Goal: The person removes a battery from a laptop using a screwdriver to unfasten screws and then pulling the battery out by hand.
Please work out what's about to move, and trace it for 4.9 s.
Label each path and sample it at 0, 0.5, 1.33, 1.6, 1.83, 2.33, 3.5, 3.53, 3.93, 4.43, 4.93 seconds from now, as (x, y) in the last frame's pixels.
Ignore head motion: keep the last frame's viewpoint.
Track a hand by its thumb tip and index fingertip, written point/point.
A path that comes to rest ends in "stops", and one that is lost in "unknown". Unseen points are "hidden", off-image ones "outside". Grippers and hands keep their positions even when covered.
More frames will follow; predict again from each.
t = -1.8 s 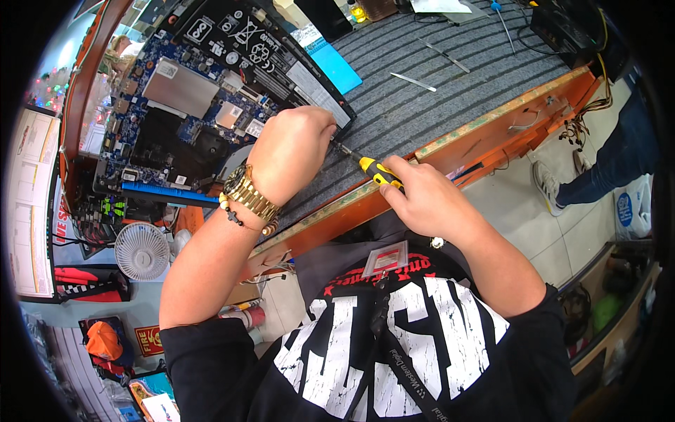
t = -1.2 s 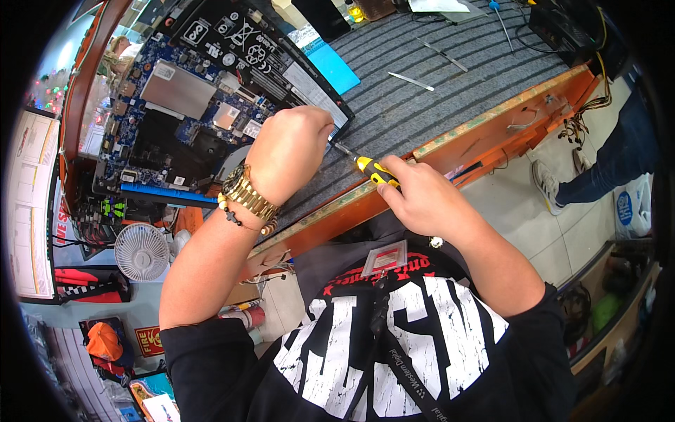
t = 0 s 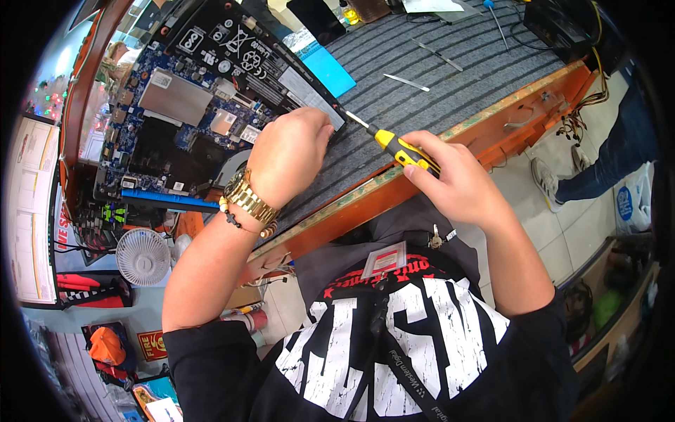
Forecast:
yellow and black electric screwdriver: (407, 154) (393, 141) (388, 136) (386, 134) (385, 135) (385, 135) (385, 133) (386, 133) (386, 132) (387, 134) (400, 138)
left hand: (327, 129)/(322, 127) (327, 135)/(322, 131) (328, 132)/(320, 136) (346, 70)/(341, 69) (333, 72)/(329, 74) (334, 71)/(331, 72) (335, 82)/(328, 82) (330, 87)/(324, 88) (332, 130)/(324, 132) (327, 122)/(322, 121) (329, 118)/(325, 116)
right hand: (409, 171)/(405, 148) (392, 154)/(392, 135) (391, 146)/(394, 138) (391, 144)/(394, 136) (390, 144)/(391, 137) (393, 146)/(394, 138) (394, 142)/(392, 133) (394, 143)/(392, 133) (396, 142)/(394, 133) (392, 142)/(391, 130) (405, 149)/(401, 140)

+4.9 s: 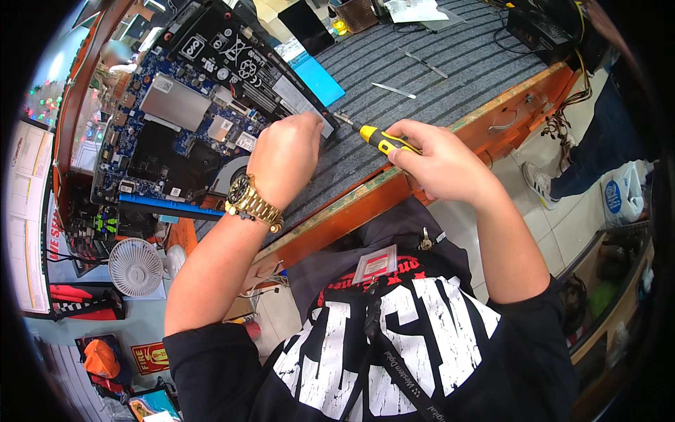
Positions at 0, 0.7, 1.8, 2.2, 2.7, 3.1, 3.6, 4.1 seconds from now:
yellow and black electric screwdriver: (389, 143) (438, 128) (416, 105) (416, 105) (400, 95) (411, 96) (381, 28) (323, 36)
laptop with exposed motherboard: (202, 115) (208, 115) (211, 115) (211, 114) (212, 114) (208, 117) (210, 112) (220, 105)
left hand: (320, 126)/(316, 125) (319, 139)/(316, 136) (322, 138)/(318, 136) (325, 136)/(319, 140) (328, 131)/(319, 134) (319, 113)/(317, 111) (329, 82)/(324, 80) (328, 64)/(323, 65)
right hand: (394, 154)/(390, 145) (360, 102)/(365, 90) (337, 121)/(343, 127) (330, 129)/(333, 136) (398, 95)/(405, 78) (425, 113)/(434, 98) (410, 51)/(424, 42) (356, 45)/(391, 37)

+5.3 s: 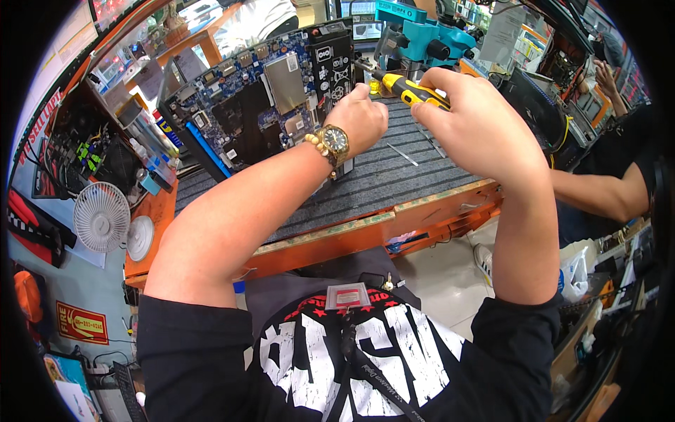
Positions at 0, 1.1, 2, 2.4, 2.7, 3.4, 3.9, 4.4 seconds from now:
yellow and black electric screwdriver: (413, 95) (415, 92) (414, 94) (415, 95) (415, 95) (450, 115) (436, 155) (448, 159)
laptop with exposed motherboard: (276, 105) (275, 104) (275, 105) (276, 105) (276, 105) (273, 107) (270, 111) (257, 114)
right hand: (424, 101)/(434, 99) (429, 100)/(432, 95) (429, 103)/(434, 96) (428, 104)/(434, 100) (428, 104)/(434, 100) (457, 130)/(460, 118) (433, 165)/(440, 152) (396, 138)/(398, 134)

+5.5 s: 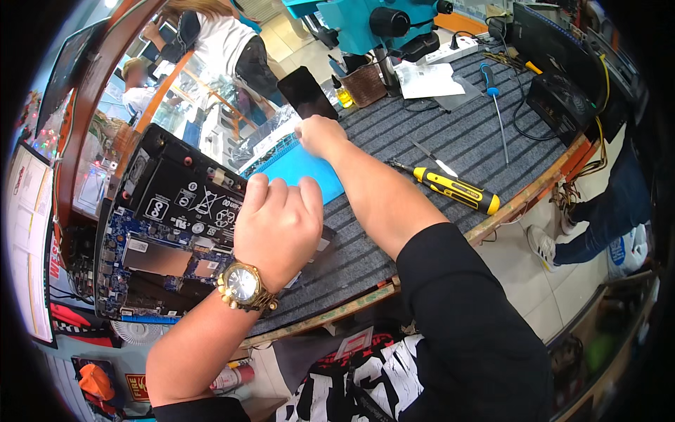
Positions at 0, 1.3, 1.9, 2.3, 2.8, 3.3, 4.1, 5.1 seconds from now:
laptop with exposed motherboard: (185, 243) (186, 232) (190, 226) (188, 227) (189, 228) (183, 234) (184, 242) (182, 242)
left hand: (298, 200)/(301, 195) (312, 189)/(309, 187) (314, 185)/(310, 179) (313, 185)/(309, 192) (308, 191)/(304, 199) (305, 219)/(300, 220) (308, 222)/(301, 219) (309, 225)/(298, 222)
right hand: (305, 138)/(300, 138) (343, 151)/(318, 161) (356, 155)/(325, 151) (369, 149)/(345, 147) (335, 159)/(332, 166) (314, 143)/(313, 144) (302, 139)/(297, 141) (307, 129)/(298, 129)

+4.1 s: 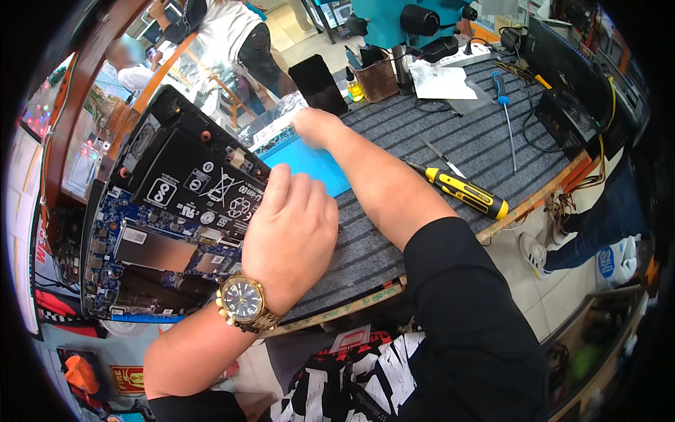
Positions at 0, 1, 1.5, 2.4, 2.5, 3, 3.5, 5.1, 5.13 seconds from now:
laptop with exposed motherboard: (181, 232) (179, 232) (178, 232) (217, 207) (222, 205) (227, 203) (220, 210) (193, 242) (191, 245)
flat black laptop battery: (234, 207) (234, 207) (234, 207) (242, 199) (243, 199) (245, 205) (283, 242) (266, 63) (267, 64)
left hand: (320, 216)/(312, 212) (319, 219)/(309, 216) (319, 220)/(309, 217) (349, 226)/(350, 194) (355, 227)/(361, 190) (346, 251)/(355, 220) (278, 352)/(279, 348) (234, 324)/(229, 311) (234, 325)/(230, 312)
right hand: (306, 130)/(300, 131) (313, 120)/(303, 119) (313, 128)/(309, 124) (278, 199)/(292, 129) (273, 221)/(291, 144) (280, 211)/(300, 157) (328, 192)/(367, 118) (250, 79)/(281, 47) (249, 80)/(280, 49)

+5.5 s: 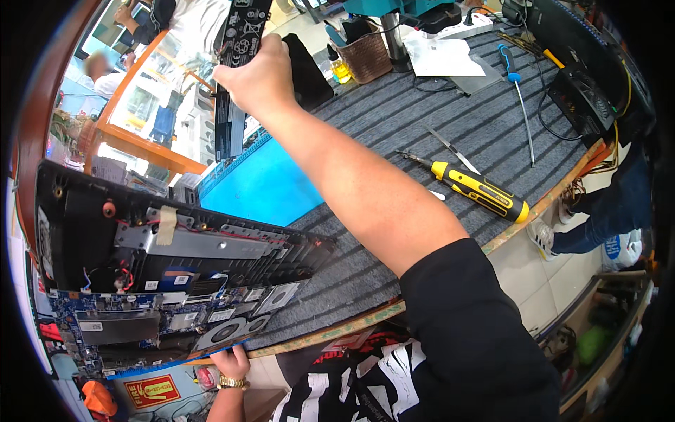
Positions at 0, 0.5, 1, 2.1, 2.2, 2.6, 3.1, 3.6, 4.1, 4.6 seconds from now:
laptop with exposed motherboard: (169, 283) (156, 304) (165, 295) (153, 322) (152, 326) (156, 334) (164, 329) stops
flat black laptop battery: (234, 65) (233, 85) (235, 88) (222, 107) (221, 113) (224, 122) (237, 130) (241, 138) (236, 138) (235, 146)
right hand: (221, 67)/(252, 51) (224, 64)/(233, 55) (218, 63)/(229, 52) (229, 65)/(234, 58) (229, 72)/(234, 64) (235, 88)/(239, 86) (272, 89)/(270, 81) (278, 99)/(271, 94) (263, 105)/(262, 102) (270, 113)/(263, 112)

